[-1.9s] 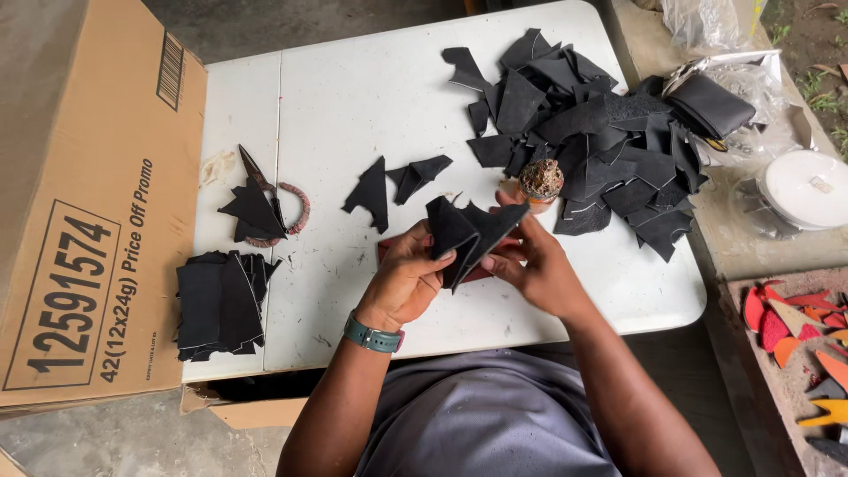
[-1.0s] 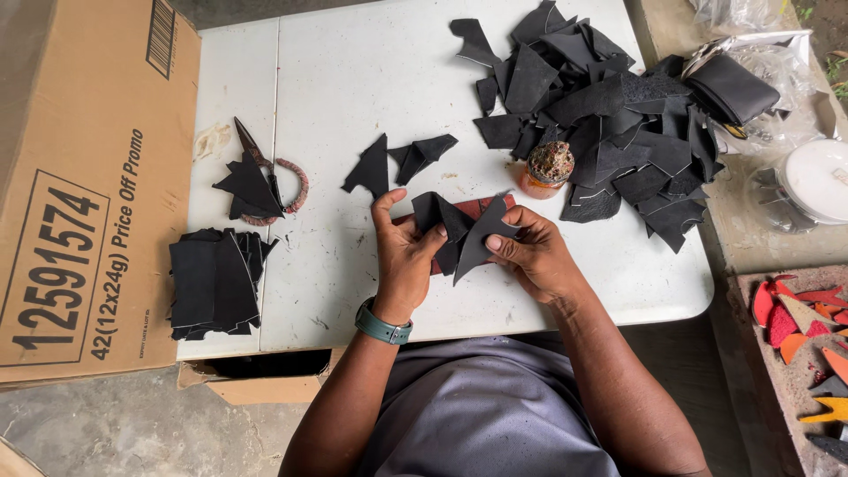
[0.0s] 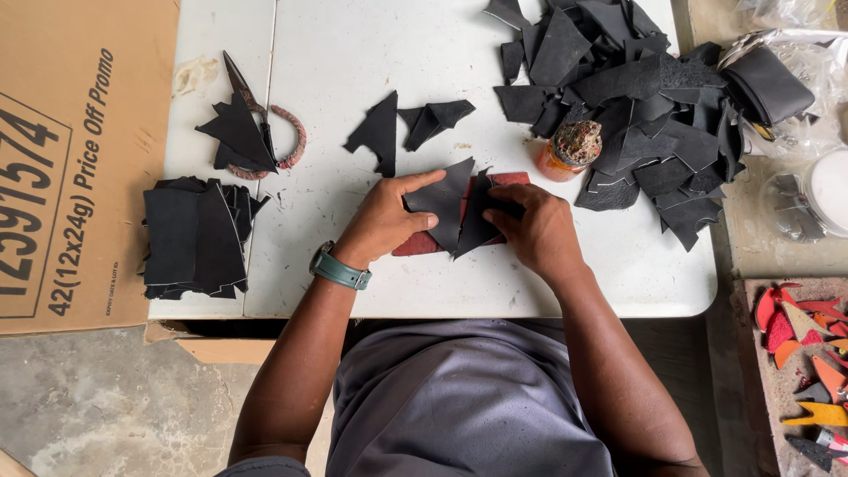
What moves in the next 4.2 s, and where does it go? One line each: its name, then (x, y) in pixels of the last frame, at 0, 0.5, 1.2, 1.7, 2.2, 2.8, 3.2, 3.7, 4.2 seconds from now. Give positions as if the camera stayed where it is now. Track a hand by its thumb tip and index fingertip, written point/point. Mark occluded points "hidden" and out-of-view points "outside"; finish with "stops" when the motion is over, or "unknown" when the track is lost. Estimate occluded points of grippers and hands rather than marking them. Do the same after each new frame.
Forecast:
black leather piece, broad irregular shape: (441, 201) (428, 199) (433, 208) (433, 205) (439, 203) (431, 200) (429, 202) (426, 201) (419, 207)
black leather piece, triangular: (480, 216) (468, 211) (467, 219) (467, 217) (471, 212) (464, 198) (465, 203) (457, 195) (457, 196)
left hand: (433, 222)/(441, 176) (424, 228)/(433, 168) (428, 235)/(431, 178) (429, 233)/(432, 176) (427, 233)/(432, 179) (421, 232)/(433, 173) (423, 232)/(435, 175) (418, 231)/(433, 175) (397, 182)/(435, 182)
right hand: (489, 215)/(496, 193) (476, 214)/(485, 187) (475, 214)/(481, 191) (477, 212)/(483, 191) (480, 208)/(488, 187) (490, 211)/(493, 168) (522, 209)/(513, 173) (451, 250)/(442, 228) (455, 249)/(443, 229)

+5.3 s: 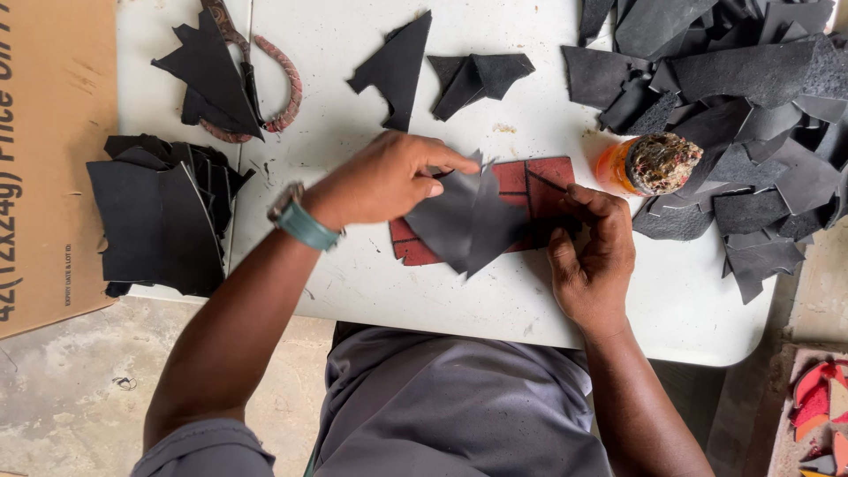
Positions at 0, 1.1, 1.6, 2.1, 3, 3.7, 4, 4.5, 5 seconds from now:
black leather piece, broad irregular shape: (447, 217) (419, 194) (419, 202) (418, 193) (448, 263) (421, 209) (414, 199) (418, 196) (419, 217)
black leather piece, triangular: (496, 225) (452, 225) (449, 235) (453, 226) (490, 289) (461, 240) (450, 226) (450, 228) (464, 229)
left hand: (442, 191)/(475, 172) (422, 236)/(421, 171) (416, 243)/(423, 179) (417, 233)/(421, 171) (443, 229)/(428, 215) (416, 220)/(413, 162) (403, 214)/(395, 151) (403, 214)/(430, 170) (408, 197)/(389, 186)
right hand: (564, 234)/(573, 196) (461, 257)/(466, 206) (467, 252)/(459, 196) (487, 241)/(471, 184) (525, 243)/(513, 235) (479, 200)/(487, 208) (487, 174)/(498, 142) (529, 185)/(525, 165) (509, 244)/(547, 169)

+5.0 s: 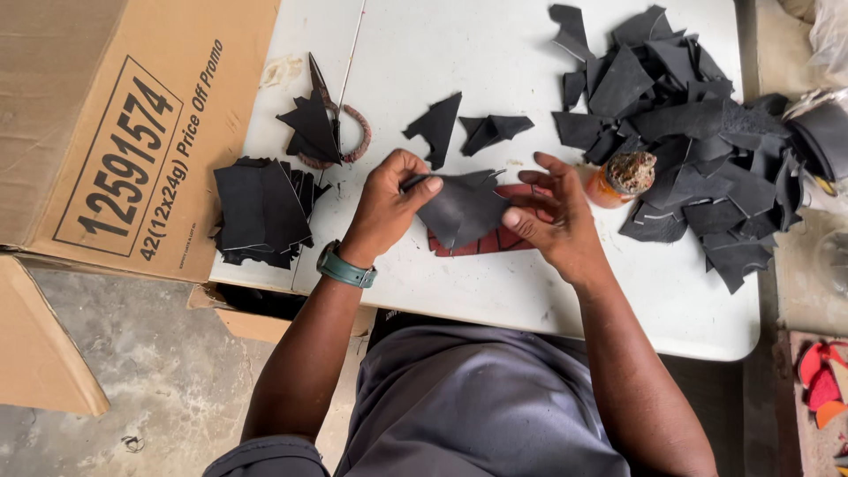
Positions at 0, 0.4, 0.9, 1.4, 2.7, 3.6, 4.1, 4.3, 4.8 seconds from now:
black leather piece, broad irregular shape: (448, 203) (418, 178) (448, 209) (437, 201) (446, 212) (445, 217) (443, 215) (441, 217) (452, 210)
black leather piece, triangular: (480, 211) (490, 322) (487, 226) (471, 216) (471, 215) (471, 219) (471, 219) (469, 219) (492, 198)
red patchwork template with black lines: (498, 225) (498, 225) (498, 225) (494, 201) (492, 199) (492, 199) (492, 199) (492, 199) (502, 179)
left hand: (441, 185)/(427, 182) (434, 149)/(438, 150) (444, 195)/(433, 177) (430, 217)/(446, 182) (435, 242)/(452, 192) (436, 244)/(456, 194) (432, 243)/(458, 200) (432, 244)/(458, 200) (444, 201)/(449, 189)
right hand: (513, 216)/(534, 170) (511, 319)/(500, 319) (500, 230)/(515, 212) (465, 244)/(481, 200) (470, 249)/(476, 205) (470, 253)/(475, 211) (471, 250)/(476, 212) (473, 251)/(477, 214) (487, 234)/(519, 160)

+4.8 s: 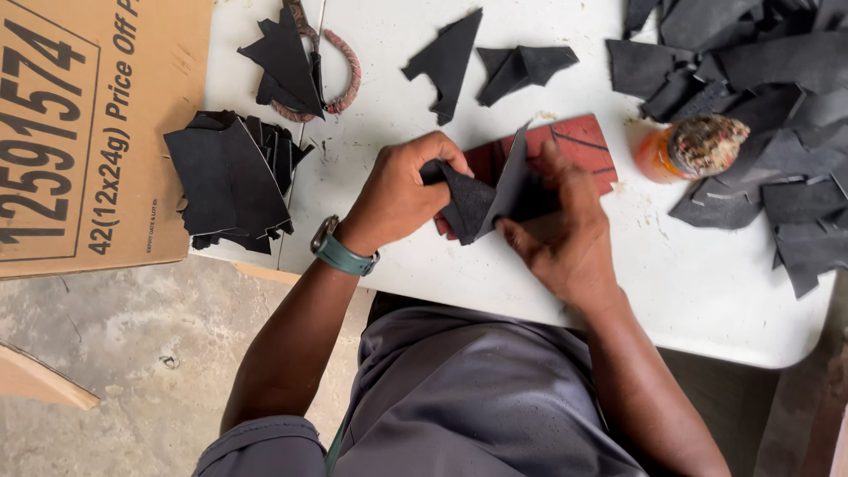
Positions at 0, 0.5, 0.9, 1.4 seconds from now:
black leather piece, broad irregular shape: (461, 199) (522, 189) (505, 217) (486, 236)
black leather piece, triangular: (513, 188) (542, 217) (540, 233) (571, 223)
red patchwork template with black lines: (527, 171) (558, 212) stops
left hand: (452, 186)/(458, 172) (525, 204)/(525, 150) (514, 205)/(514, 174) (530, 274)/(532, 258)
right hand: (502, 231)/(553, 143) (565, 254)/(555, 192) (562, 253)/(566, 194) (561, 278)/(627, 183)

